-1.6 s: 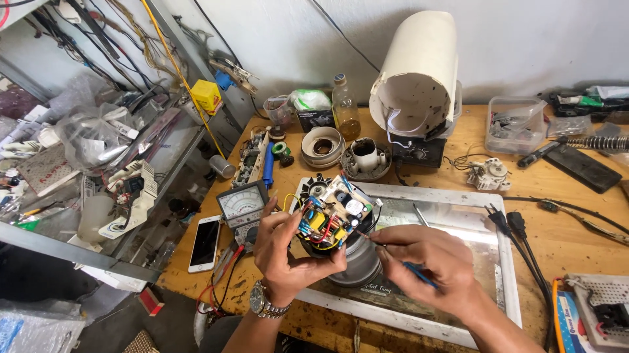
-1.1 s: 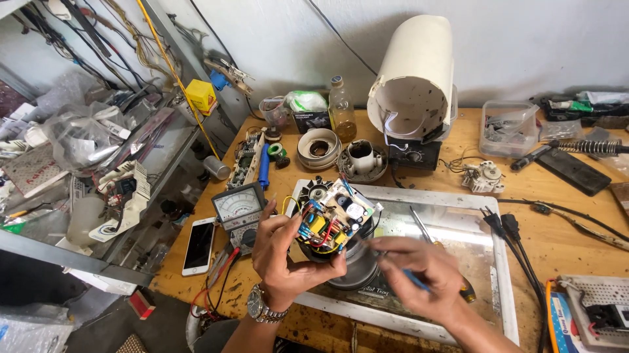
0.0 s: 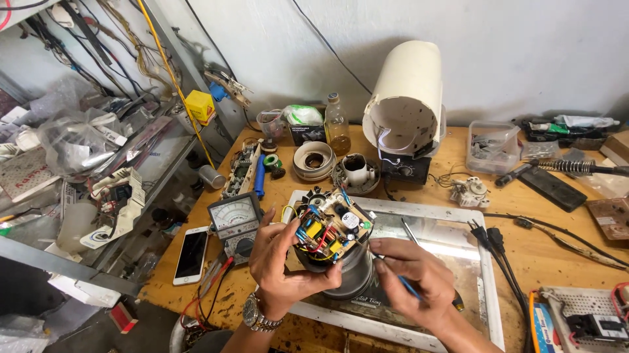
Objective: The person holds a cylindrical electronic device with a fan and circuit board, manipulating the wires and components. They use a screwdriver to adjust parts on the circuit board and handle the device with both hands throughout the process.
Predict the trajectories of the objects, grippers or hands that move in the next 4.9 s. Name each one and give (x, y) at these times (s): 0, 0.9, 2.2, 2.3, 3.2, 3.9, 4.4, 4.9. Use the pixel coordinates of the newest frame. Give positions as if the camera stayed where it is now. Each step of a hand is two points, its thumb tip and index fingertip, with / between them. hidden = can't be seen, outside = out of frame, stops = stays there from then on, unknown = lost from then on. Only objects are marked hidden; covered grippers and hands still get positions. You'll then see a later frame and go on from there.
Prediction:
thin blue-handled tool: (401, 280) (374, 294) (410, 276) (411, 275) (402, 279) (405, 276) (402, 281) (401, 280)
right hand: (376, 272)/(383, 274) (354, 275)/(367, 270) (382, 263)/(397, 269) (385, 258)/(398, 265) (374, 271)/(387, 273) stops

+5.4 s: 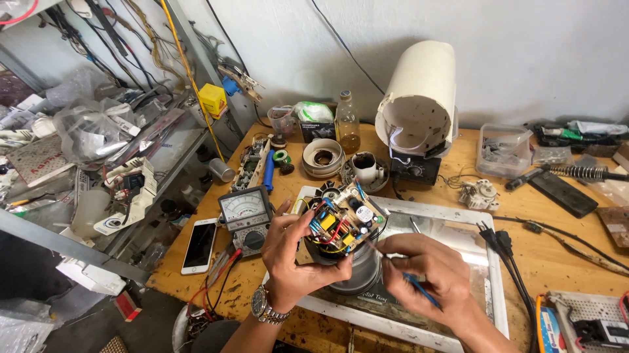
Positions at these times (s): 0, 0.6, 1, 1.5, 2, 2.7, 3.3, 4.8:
black and grey cylindrical motor unit with fan: (344, 257) (343, 257) (342, 256) (343, 255) (343, 253) (342, 251) (340, 252) (343, 224)
small green circuit board with components: (345, 220) (345, 219) (344, 219) (345, 219) (346, 217) (346, 218) (344, 220) (367, 241)
thin blue-handled tool: (411, 280) (397, 294) (396, 289) (403, 270) (398, 303) (380, 307) (435, 257) (411, 256)
left hand: (348, 254)/(310, 213) (348, 254)/(310, 212) (348, 253)/(309, 212) (348, 251)/(312, 211) (350, 250)/(311, 213) (351, 251)/(316, 216) (348, 253)/(310, 212) (346, 261)/(326, 238)
right hand: (382, 269)/(398, 274) (370, 270)/(386, 275) (368, 274)/(382, 274) (382, 257)/(391, 261) (381, 300)/(386, 297) (356, 290)/(356, 276) (417, 231)/(416, 202) (370, 261)/(385, 224)

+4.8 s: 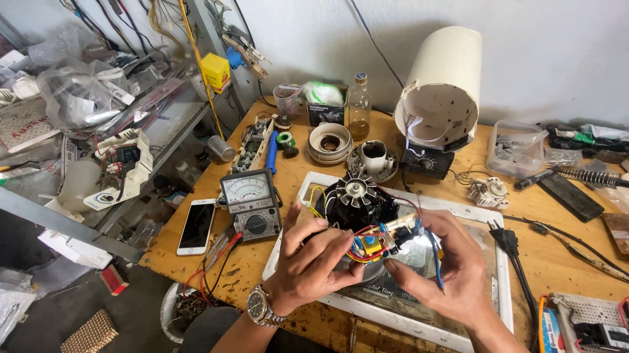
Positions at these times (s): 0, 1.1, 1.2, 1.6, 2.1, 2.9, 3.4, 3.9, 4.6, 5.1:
black and grey cylindrical motor unit with fan: (358, 218) (358, 218) (358, 218) (358, 218) (357, 219) (381, 215) (368, 233) (373, 237) (371, 230) (371, 230)
small green circuit board with components: (388, 238) (391, 269) (392, 271) (390, 275) (386, 268) (324, 211) (326, 211) (326, 179) (322, 186) (317, 191)
thin blue-handled tool: (435, 258) (444, 290) (444, 291) (441, 293) (453, 283) hidden hidden hidden (359, 290) (320, 270)
left hand: (363, 258)/(348, 234) (358, 280)/(356, 269) (357, 283)/(357, 274) (357, 283)/(313, 265) (386, 258)/(316, 224) (335, 251)/(343, 199) (331, 249)/(334, 196) (309, 192)/(317, 172) (308, 199)/(305, 180) (297, 204)/(305, 193)
right hand: (390, 260)/(409, 222) (413, 287)/(421, 264) (415, 294)/(425, 269) (415, 293)/(413, 265) (410, 287)/(419, 252) (375, 266)/(410, 209) (374, 295)/(432, 208) (354, 291)/(427, 221) (369, 299)/(363, 291) (315, 273)/(329, 271)

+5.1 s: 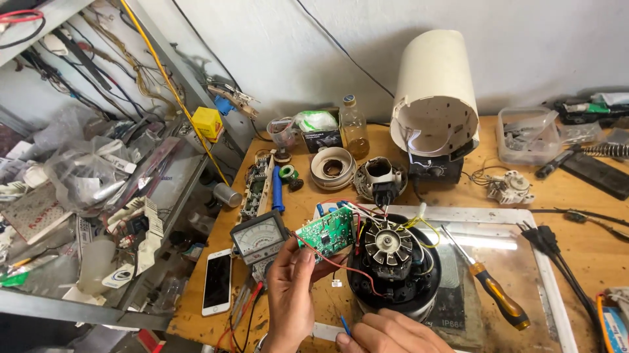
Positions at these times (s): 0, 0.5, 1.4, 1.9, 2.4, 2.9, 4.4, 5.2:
thin blue-handled tool: (346, 327) (442, 271) (387, 200) (387, 198) (387, 201) (388, 202) (398, 203) (355, 239)
left hand: (308, 252)/(315, 237) (304, 249)/(315, 239) (301, 250)/(316, 265) (303, 254)/(321, 240) (305, 255)/(323, 237) (307, 257)/(324, 238) (307, 258)/(323, 238) (305, 254)/(324, 245)
right hand: (341, 331)/(355, 326) (488, 254)/(437, 252) (380, 212)/(359, 213) (381, 211)/(357, 211) (380, 216)/(357, 216) (382, 216)/(359, 213) (392, 217)/(371, 212) (337, 255)/(358, 254)

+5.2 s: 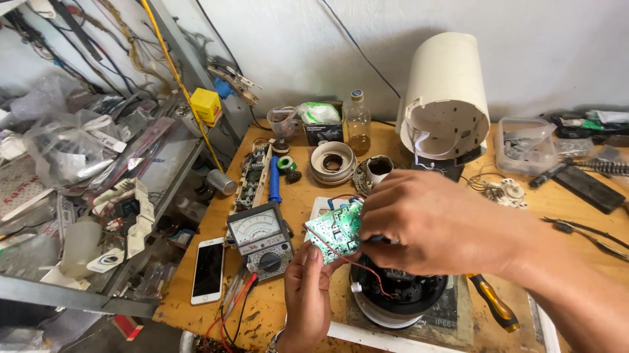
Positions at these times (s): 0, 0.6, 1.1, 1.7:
left hand: (317, 249)/(336, 241) (317, 250)/(322, 277) (317, 252)/(338, 242) (317, 252)/(338, 251)
right hand: (359, 253)/(381, 254) (357, 240)/(373, 248) (361, 243)/(382, 246) (365, 240)/(383, 244)

